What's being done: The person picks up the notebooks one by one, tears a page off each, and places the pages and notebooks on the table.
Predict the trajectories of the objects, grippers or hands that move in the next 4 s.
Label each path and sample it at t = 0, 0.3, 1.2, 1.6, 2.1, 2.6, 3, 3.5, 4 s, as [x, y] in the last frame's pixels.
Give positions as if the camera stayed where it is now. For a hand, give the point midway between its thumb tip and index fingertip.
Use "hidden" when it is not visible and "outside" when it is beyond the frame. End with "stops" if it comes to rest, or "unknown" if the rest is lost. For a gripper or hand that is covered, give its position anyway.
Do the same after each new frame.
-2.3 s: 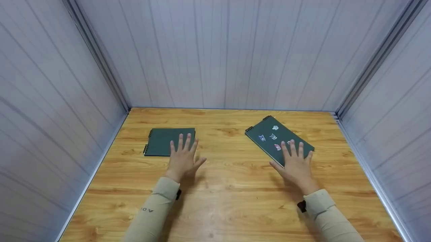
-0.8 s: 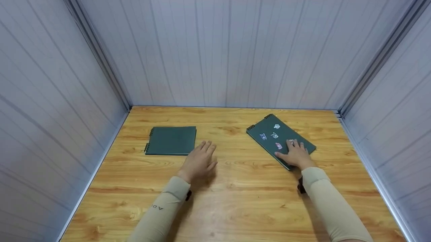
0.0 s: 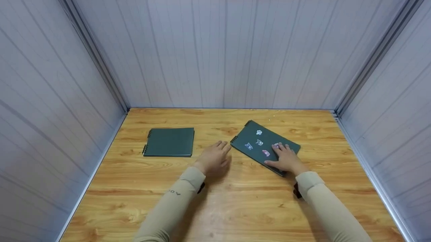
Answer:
green spiral notebook with stickers: [265, 147] [259, 153] [250, 163] [251, 169] [252, 171] [252, 170] [253, 171] [258, 171] [263, 170]
left hand: [228, 151] [230, 155] [229, 170] [230, 180] [226, 171] [227, 169] [229, 170] [235, 171] [245, 170]
right hand: [266, 152] [260, 158] [255, 169] [257, 175] [266, 161] [272, 161] [277, 160] [281, 162] [287, 155]

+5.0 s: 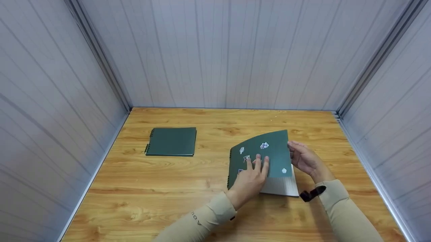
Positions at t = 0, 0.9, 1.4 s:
green spiral notebook with stickers: [263, 168] [253, 169] [239, 169]
left hand: [263, 163] [236, 155] [193, 143]
right hand: [283, 142] [272, 166] [271, 167]

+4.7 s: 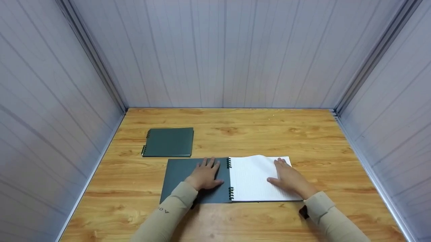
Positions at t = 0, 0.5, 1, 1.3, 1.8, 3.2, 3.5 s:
right hand: [269, 168] [268, 171] [280, 166] [288, 164] [286, 167] [287, 179] [289, 179]

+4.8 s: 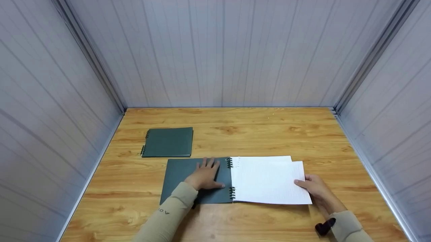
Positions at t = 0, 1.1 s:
white notebook page: [271, 182] [283, 186]
right hand: [292, 181] [305, 187]

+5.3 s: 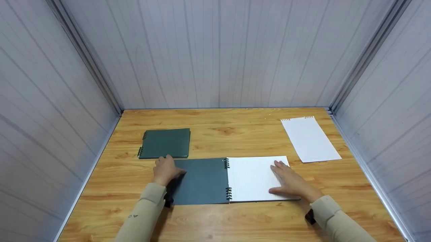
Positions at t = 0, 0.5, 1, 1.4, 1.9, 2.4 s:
left hand: [176, 165] [174, 165] [173, 168] [165, 165] [168, 175] [170, 169]

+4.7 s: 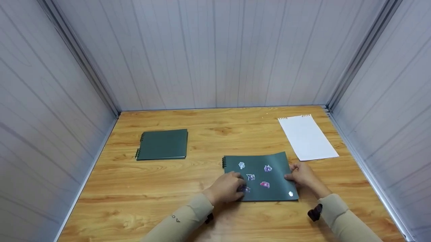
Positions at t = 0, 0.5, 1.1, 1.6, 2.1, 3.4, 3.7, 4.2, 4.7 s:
green spiral notebook with stickers: [260, 177] [259, 178] [253, 175] [248, 157] [244, 146] stops
plain green spiral notebook: [162, 145] [162, 145] [162, 145] [162, 145] [162, 145] [162, 145] [162, 145] [162, 147] [168, 162]
left hand: [243, 189] [238, 186] [235, 185] [230, 166] [226, 154] [177, 141] [166, 145] [166, 150] [173, 168]
right hand: [286, 175] [284, 174] [269, 178] [261, 159] [257, 148] [253, 148] [251, 153] [250, 158] [248, 164]

